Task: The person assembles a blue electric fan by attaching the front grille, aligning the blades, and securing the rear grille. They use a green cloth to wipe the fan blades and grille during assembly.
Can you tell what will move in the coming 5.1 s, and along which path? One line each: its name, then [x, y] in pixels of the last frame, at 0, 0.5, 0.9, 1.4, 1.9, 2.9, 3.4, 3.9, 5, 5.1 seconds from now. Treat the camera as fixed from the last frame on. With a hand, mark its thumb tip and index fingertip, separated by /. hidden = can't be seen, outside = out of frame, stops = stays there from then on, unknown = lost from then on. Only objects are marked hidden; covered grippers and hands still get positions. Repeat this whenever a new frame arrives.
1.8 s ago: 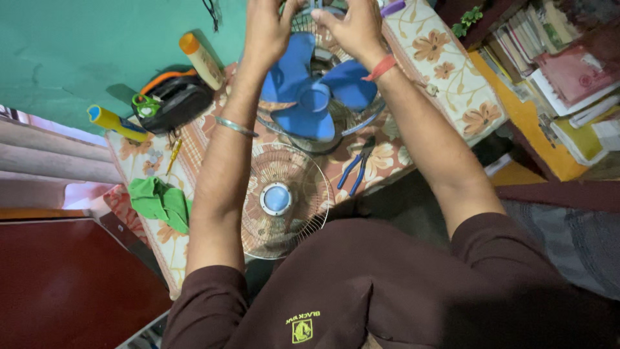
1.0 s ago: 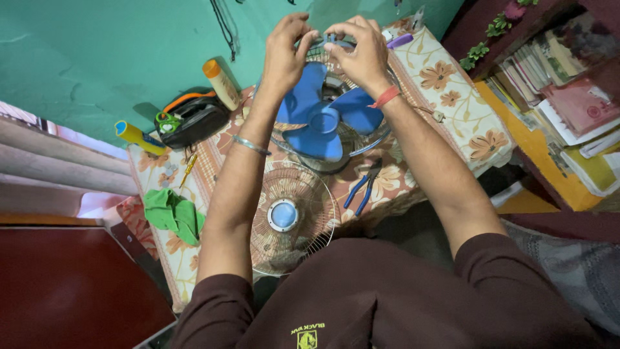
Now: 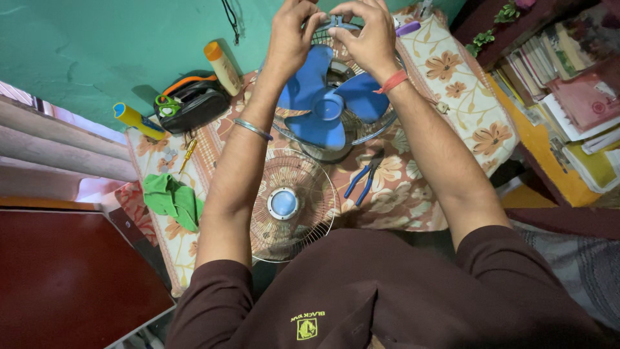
blue-grey fan grille rim ring: [334, 85] [334, 86] [335, 85] [334, 84] [331, 87] [329, 88] [331, 88] [331, 86] [315, 74] [316, 73]
left hand: [322, 15]/[315, 15] [324, 18]/[321, 13] [323, 17]/[319, 11] [319, 13]/[314, 9] [289, 53]/[264, 26] [312, 17]/[307, 16] [312, 16]/[308, 14] [313, 14]/[308, 15] [291, 13]/[287, 10] [293, 12]/[289, 9]

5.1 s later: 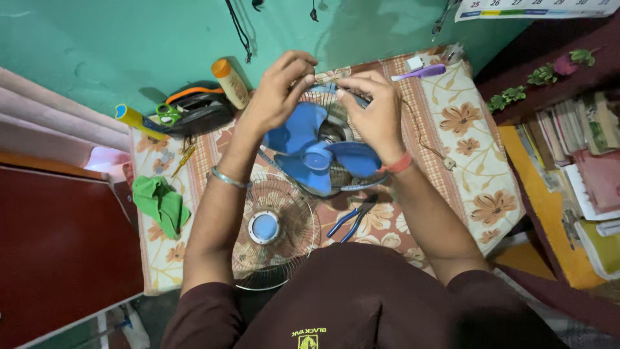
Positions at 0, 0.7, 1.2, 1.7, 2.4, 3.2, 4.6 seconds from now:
left hand: [312, 80]/[308, 76] [316, 83]/[312, 78] [314, 88]/[314, 83] stops

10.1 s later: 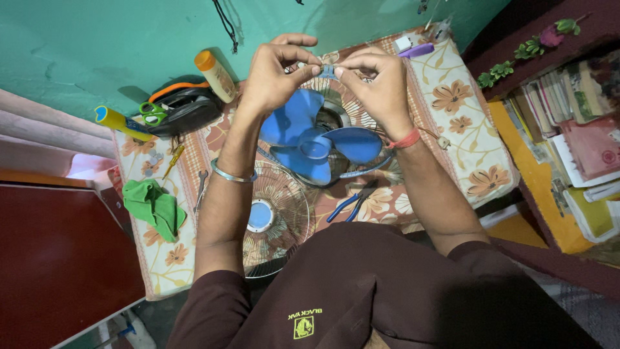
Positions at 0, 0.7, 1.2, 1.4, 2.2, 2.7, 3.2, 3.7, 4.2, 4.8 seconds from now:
left hand: [316, 71]/[317, 61] [314, 70]/[316, 62] [313, 70]/[315, 62] [314, 71]/[316, 62] [316, 72]/[317, 64] [316, 71]/[317, 63] [314, 69]/[315, 62] [315, 72]/[316, 62] [315, 84]/[317, 65] [316, 82]/[317, 64]

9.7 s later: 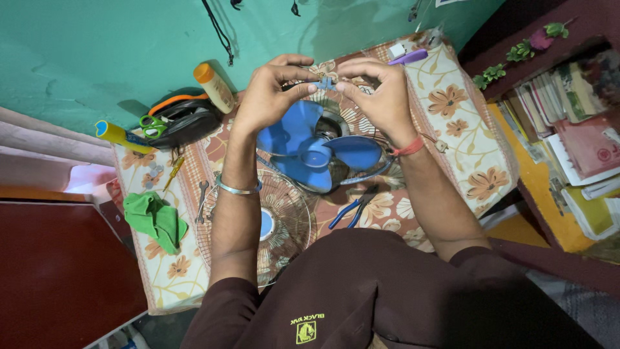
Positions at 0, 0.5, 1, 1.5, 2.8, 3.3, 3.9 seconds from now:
left hand: [314, 91]/[317, 75] [314, 91]/[317, 76] [313, 90]/[316, 76] [315, 90]/[316, 75] [313, 79]/[314, 74] stops

